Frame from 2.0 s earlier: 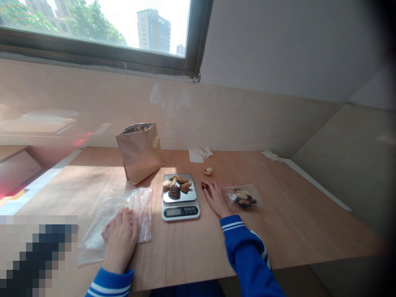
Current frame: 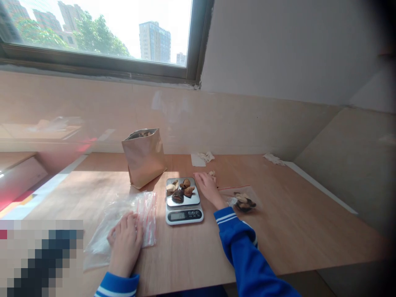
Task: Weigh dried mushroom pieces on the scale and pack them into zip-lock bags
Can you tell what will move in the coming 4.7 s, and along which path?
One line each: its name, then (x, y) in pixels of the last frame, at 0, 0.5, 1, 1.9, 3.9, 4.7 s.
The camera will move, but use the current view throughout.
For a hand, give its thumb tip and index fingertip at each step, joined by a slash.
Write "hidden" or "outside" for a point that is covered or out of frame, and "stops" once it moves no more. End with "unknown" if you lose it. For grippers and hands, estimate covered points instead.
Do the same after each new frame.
brown kraft paper pouch: (144, 158) (144, 158) (144, 158) (144, 158) (158, 177) (148, 161)
left hand: (138, 223)/(137, 217) (138, 222)/(137, 217) (139, 222)/(137, 218) (140, 192)/(130, 179) (141, 188)/(142, 180) (143, 185)/(140, 181)
right hand: (197, 176)/(194, 175) (211, 188)/(210, 186) stops

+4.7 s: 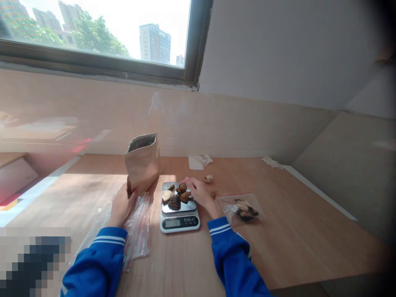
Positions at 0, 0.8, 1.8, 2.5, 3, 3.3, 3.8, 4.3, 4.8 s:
brown kraft paper pouch: (143, 164) (143, 163) (146, 166) (152, 171) (145, 161) stops
clear zip-lock bag: hidden hidden hidden hidden hidden (129, 227) (126, 224) (139, 211) (142, 224)
brown mushroom cap piece: (182, 188) (197, 181) (187, 188) stops
left hand: (137, 189)/(134, 186) (138, 188)/(134, 185) (129, 191)/(121, 186) (143, 194)/(131, 179) (129, 175)/(122, 165) (132, 211)/(129, 205) (136, 223)/(134, 217) (151, 232)/(144, 209) (142, 228)/(141, 222)
right hand: (187, 179)/(182, 185) (195, 183)/(198, 178) (201, 182)/(192, 178) (203, 182)/(194, 184) (204, 181)/(195, 185) (204, 181)/(195, 185) (193, 195)/(184, 201) (157, 219)/(152, 221) (160, 219)/(158, 223)

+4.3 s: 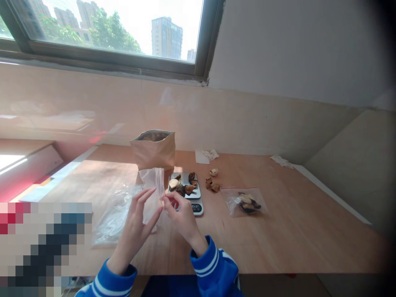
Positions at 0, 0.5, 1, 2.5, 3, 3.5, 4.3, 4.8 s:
clear zip-lock bag: (150, 191) (152, 202) (151, 190) hidden (153, 200) (152, 198) stops
dark round mushroom piece: (180, 190) (180, 190) (180, 190) hidden (153, 201) stops
pale mushroom slice: (174, 183) (174, 183) (174, 183) (174, 183) (174, 183) (177, 184) (153, 176) (156, 186)
left hand: (159, 210)/(154, 190) (152, 205)/(152, 199) (139, 188)/(137, 183) unknown
right hand: (165, 200)/(161, 201) (168, 200)/(165, 203) (191, 190)/(187, 184) (186, 193)/(184, 190) (185, 178)/(176, 170) (175, 185)/(173, 183) (152, 176)/(152, 168) (190, 183)/(185, 179)

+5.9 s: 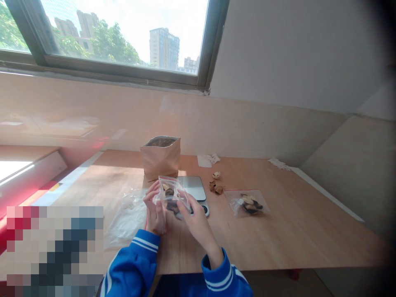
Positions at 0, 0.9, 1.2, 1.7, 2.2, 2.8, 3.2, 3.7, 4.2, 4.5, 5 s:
clear zip-lock bag: (171, 199) (192, 220) (191, 217) (194, 219) (194, 220) (194, 222) (193, 221) (193, 222) (193, 221) (192, 222) (190, 223)
left hand: (159, 201)/(158, 194) (174, 199)/(178, 204) (175, 205)/(180, 204) (174, 207)/(174, 204) (173, 208)/(174, 205) (175, 209)/(174, 207) (174, 209)/(176, 207) (178, 210)/(178, 208) (177, 210)/(176, 207) (181, 211)/(180, 208) (180, 212)/(180, 211)
right hand: (180, 202)/(178, 191) (217, 206)/(206, 205) (213, 207)/(207, 206) (218, 208)/(210, 205) (219, 209)/(213, 207) (220, 209)/(215, 208) (219, 208)/(213, 209) (213, 209)/(211, 208) (215, 210)/(209, 206) (212, 211)/(204, 206) (210, 212)/(205, 209)

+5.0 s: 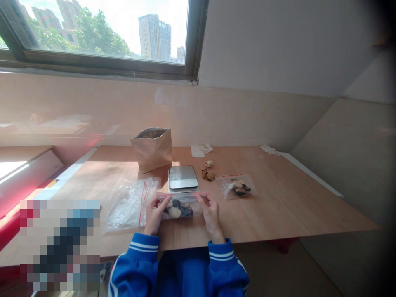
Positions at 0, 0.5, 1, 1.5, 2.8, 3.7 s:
left hand: (171, 198)/(172, 197) (175, 200)/(175, 198) (174, 200)/(174, 197) (176, 200)/(175, 198) (180, 204)/(181, 201) (180, 203)/(179, 204)
right hand: (199, 196)/(196, 194) (198, 198)/(193, 196) (194, 200)/(191, 197) (194, 199)/(193, 199) (190, 203)/(188, 201) (183, 202)/(183, 203)

